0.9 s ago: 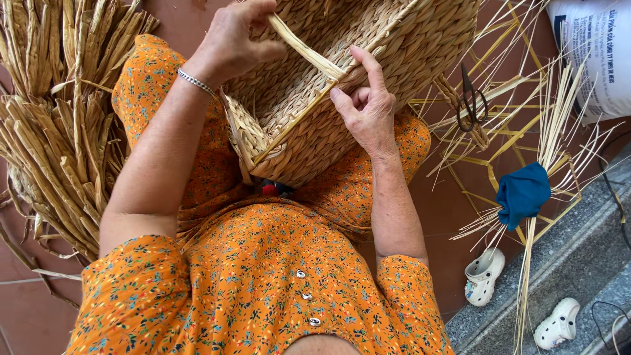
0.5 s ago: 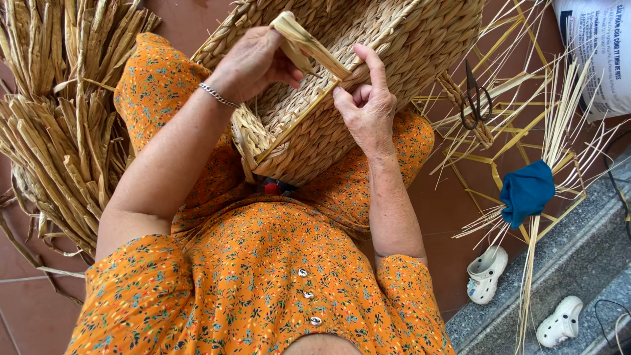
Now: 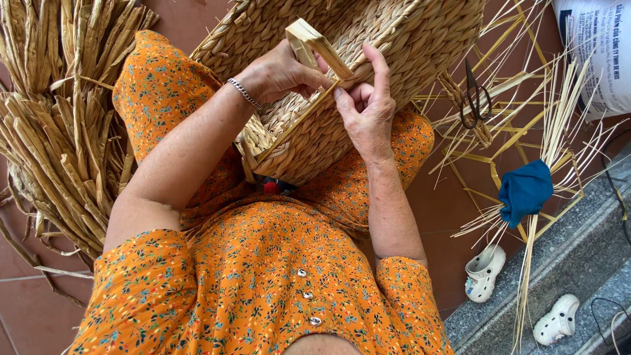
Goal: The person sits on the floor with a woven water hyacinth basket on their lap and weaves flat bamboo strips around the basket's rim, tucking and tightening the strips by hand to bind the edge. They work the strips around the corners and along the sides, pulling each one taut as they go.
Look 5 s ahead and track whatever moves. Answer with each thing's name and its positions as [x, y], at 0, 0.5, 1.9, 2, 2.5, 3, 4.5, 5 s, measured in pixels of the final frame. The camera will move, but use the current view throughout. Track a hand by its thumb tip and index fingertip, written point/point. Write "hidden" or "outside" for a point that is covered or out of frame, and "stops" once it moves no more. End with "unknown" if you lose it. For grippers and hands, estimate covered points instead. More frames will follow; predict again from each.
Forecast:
flat pale weaving strip: [311, 39] [314, 47] [329, 129] [332, 126] [273, 29] [297, 43] [305, 57] [326, 115]
left hand: [331, 85]/[323, 69] [326, 78]/[329, 70] [326, 98]/[322, 92] [334, 87]/[328, 83] [318, 59]/[321, 63] [296, 45]/[293, 16] [310, 83]/[311, 77] [319, 82]/[319, 85]
right hand: [341, 93]/[372, 50] [334, 94]/[343, 88] [323, 138]/[330, 154] [328, 137]/[333, 154] [346, 81]/[349, 57] [337, 90]/[350, 52] [326, 99]/[350, 78] [340, 133]/[348, 142]

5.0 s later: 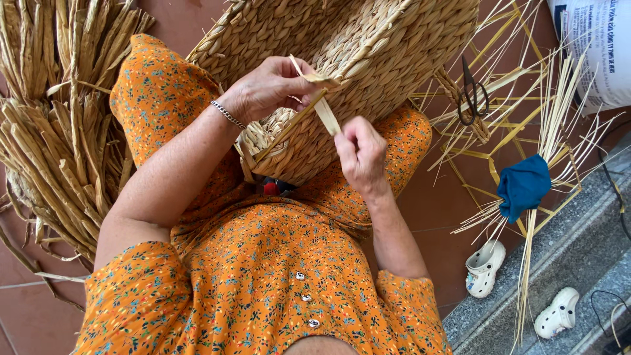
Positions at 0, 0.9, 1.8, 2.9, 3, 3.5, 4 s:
flat pale weaving strip: [325, 113] [325, 143] [278, 51] [295, 68] [294, 68] [301, 71] [309, 77]
left hand: [318, 81]/[318, 84] [317, 99]/[307, 101] [317, 74]/[314, 93] [287, 66]/[294, 71] [297, 84]/[301, 80] [313, 96]/[314, 84] [308, 81]/[312, 81]
right hand: [340, 131]/[348, 140] [322, 136]/[333, 153] [334, 85]/[338, 61] [319, 104]/[341, 58] [320, 104]/[343, 58] [321, 105]/[350, 66] [321, 106]/[328, 112]

